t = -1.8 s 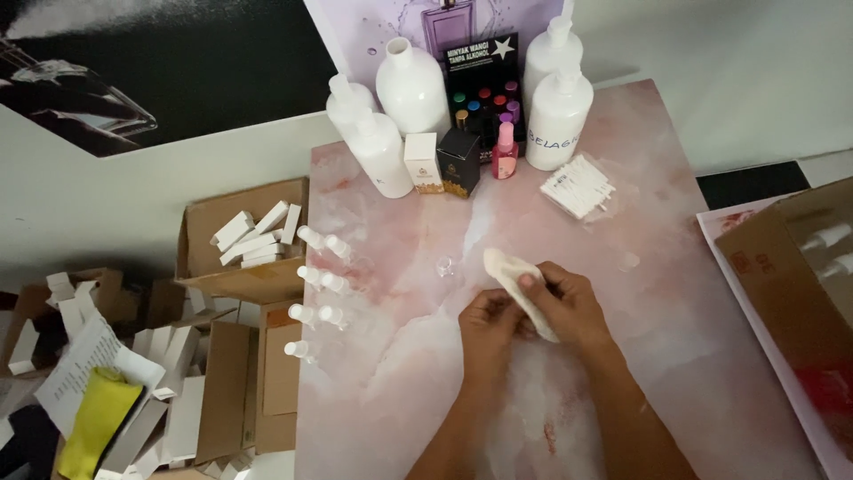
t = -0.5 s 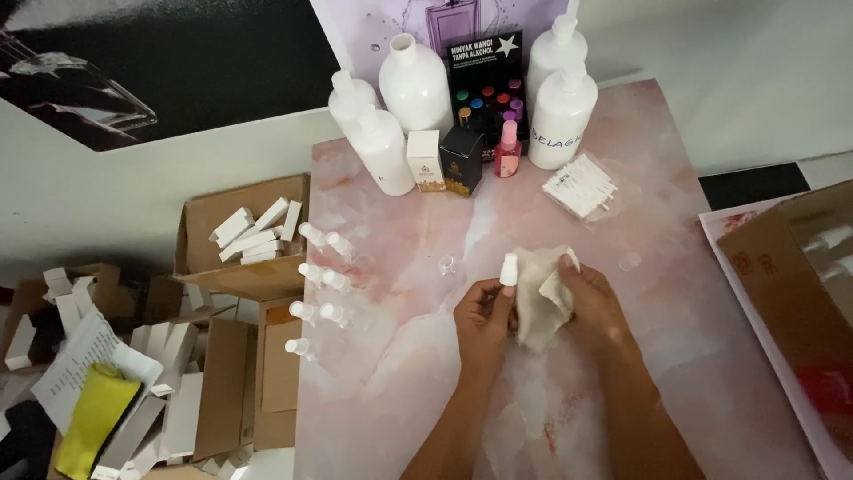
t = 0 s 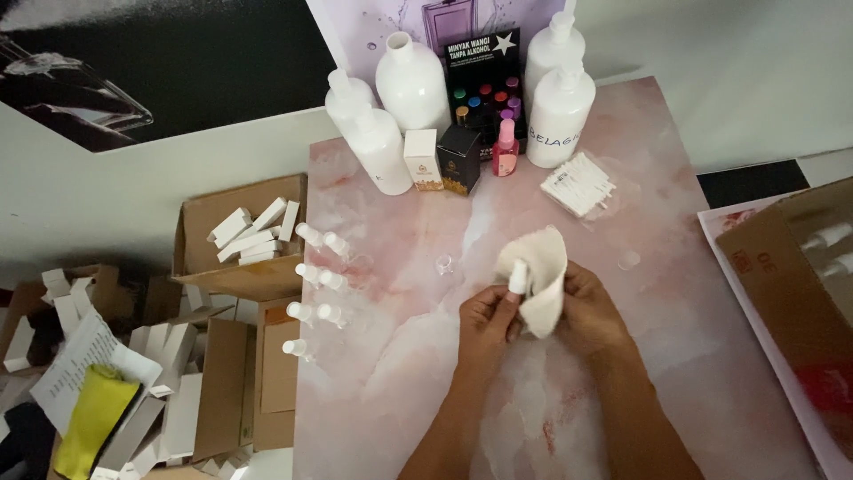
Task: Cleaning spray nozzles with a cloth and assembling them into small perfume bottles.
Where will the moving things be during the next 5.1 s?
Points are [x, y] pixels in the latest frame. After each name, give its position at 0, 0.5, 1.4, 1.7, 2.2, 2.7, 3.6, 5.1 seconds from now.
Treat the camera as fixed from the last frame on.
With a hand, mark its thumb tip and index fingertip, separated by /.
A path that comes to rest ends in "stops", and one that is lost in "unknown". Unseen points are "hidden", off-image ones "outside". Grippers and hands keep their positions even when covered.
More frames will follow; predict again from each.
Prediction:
cream cleaning cloth: [541, 277] [525, 298] [511, 305] [516, 295] [508, 303] [516, 282] stops
left hand: [513, 289]/[525, 296] [541, 301]/[541, 310] [539, 317]/[527, 319] [542, 319]/[533, 304] [523, 310]/[518, 311] [512, 300]/[517, 307] [498, 301]/[506, 315] [516, 313]/[520, 319]
right hand: [529, 293]/[525, 273] [549, 266]/[530, 286] [521, 283]/[508, 280] [543, 268]/[530, 278] [519, 299]/[510, 285] [544, 258]/[531, 277] [524, 274]/[523, 297] [540, 272]/[526, 276]

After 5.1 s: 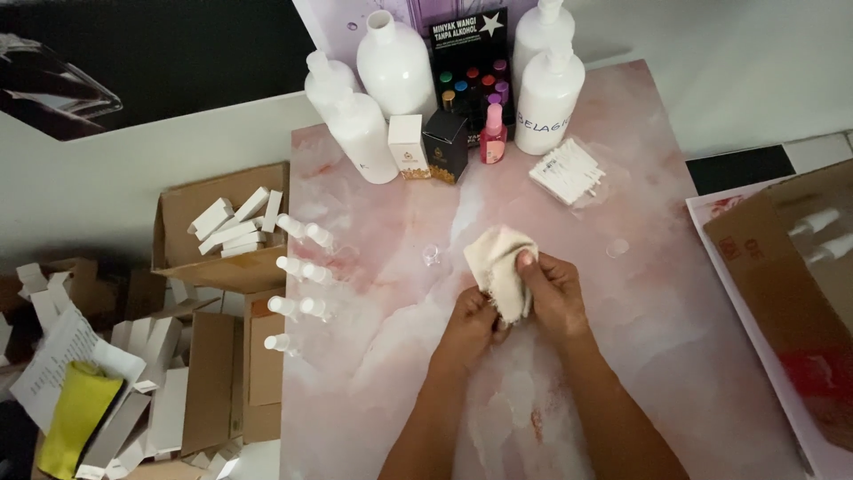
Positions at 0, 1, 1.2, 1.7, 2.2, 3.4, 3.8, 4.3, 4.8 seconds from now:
cream cleaning cloth: [501, 268] [508, 249] [510, 264] [502, 253] [528, 248] [493, 280] [533, 265] [526, 281] [509, 288]
white spray nozzle with tube: hidden hidden hidden hidden [505, 272] [471, 267] [477, 261] hidden hidden
left hand: [504, 302]/[509, 308] [505, 281]/[499, 277] [505, 282]/[491, 282] [498, 278]/[492, 281] [503, 278]/[498, 271] [479, 268]/[481, 252] [468, 264]/[483, 256] [509, 288]/[518, 265] [519, 292]/[505, 274]
right hand: [529, 260]/[514, 264] [508, 260]/[509, 262] [501, 263]/[504, 272] [476, 278]/[491, 284] [522, 254]/[511, 268] [496, 291]/[500, 259] [583, 245]/[574, 243] [536, 269]/[506, 270] [512, 280]/[509, 262]

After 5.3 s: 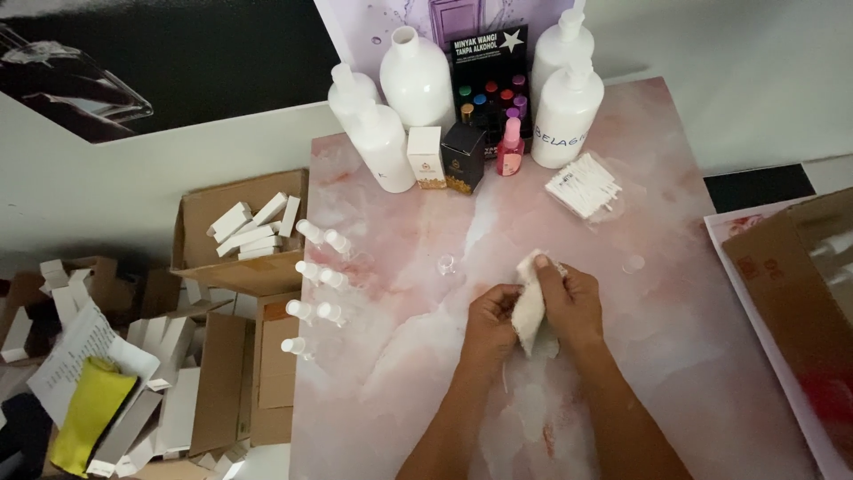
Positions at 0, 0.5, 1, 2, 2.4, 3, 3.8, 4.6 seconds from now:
cream cleaning cloth: [530, 303] [532, 292] [524, 293] [532, 287] [527, 290] [525, 285] [522, 309] [515, 308]
left hand: [540, 304]/[530, 293] [532, 295]/[522, 285] [519, 288]/[530, 282] [527, 294]/[526, 291] [519, 290]/[520, 287] [535, 304]/[522, 284] [527, 300]/[526, 282] [518, 294]/[522, 298]
right hand: [547, 261]/[537, 291] [540, 270]/[532, 276] [529, 275]/[528, 265] [532, 264]/[537, 273] [527, 272]/[533, 260] [523, 277]/[519, 275] [525, 284]/[525, 271] [530, 277]/[524, 268]

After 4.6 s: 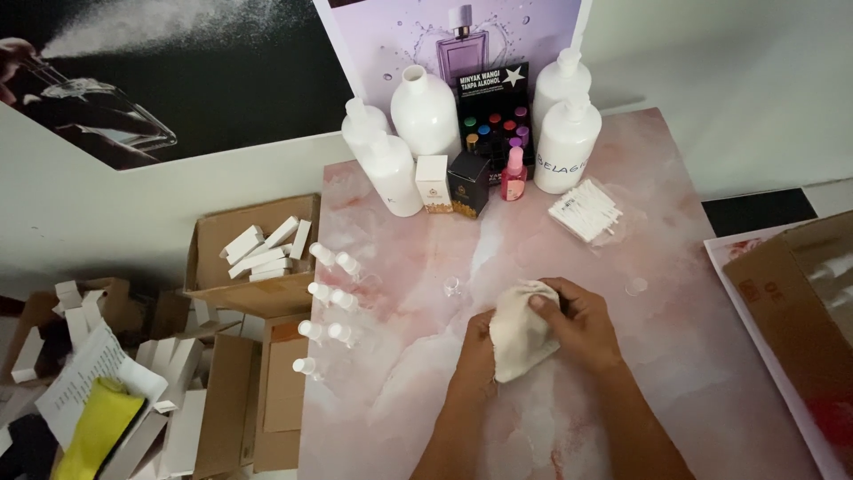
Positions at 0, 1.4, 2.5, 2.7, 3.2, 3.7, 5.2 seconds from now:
cream cleaning cloth: [521, 329] [521, 307] [558, 317] [561, 315] [526, 324] [527, 330] [544, 319]
white spray nozzle with tube: hidden hidden [501, 329] [506, 329] [515, 333] hidden [525, 331]
left hand: [525, 316]/[529, 319] [540, 320]/[531, 304] [494, 334]/[485, 325] [505, 336]/[499, 319] [522, 329]/[518, 315] [515, 322]/[523, 328] [525, 335]/[534, 315]
right hand: [535, 299]/[530, 290] [551, 286]/[538, 310] [597, 284]/[571, 285] [578, 304]/[565, 273] [532, 345]/[520, 308] [524, 323]/[519, 320] [550, 321]/[541, 311]

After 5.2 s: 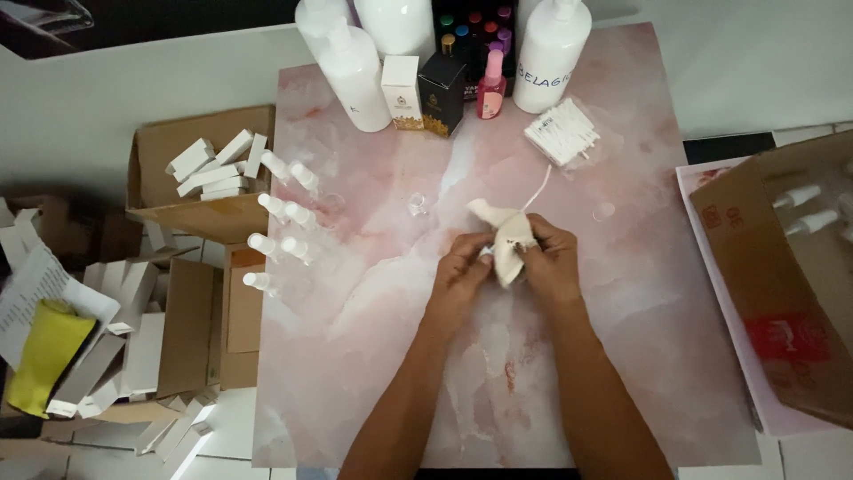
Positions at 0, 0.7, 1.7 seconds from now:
cream cleaning cloth: [508, 240] [482, 283] [464, 292]
white spray nozzle with tube: [488, 252] [444, 236] [439, 155]
left hand: [488, 256]/[499, 237] [454, 243]/[434, 229] [436, 227]/[399, 177]
right hand: [514, 245]/[506, 234] [514, 292]/[492, 264] [445, 164]/[431, 143]

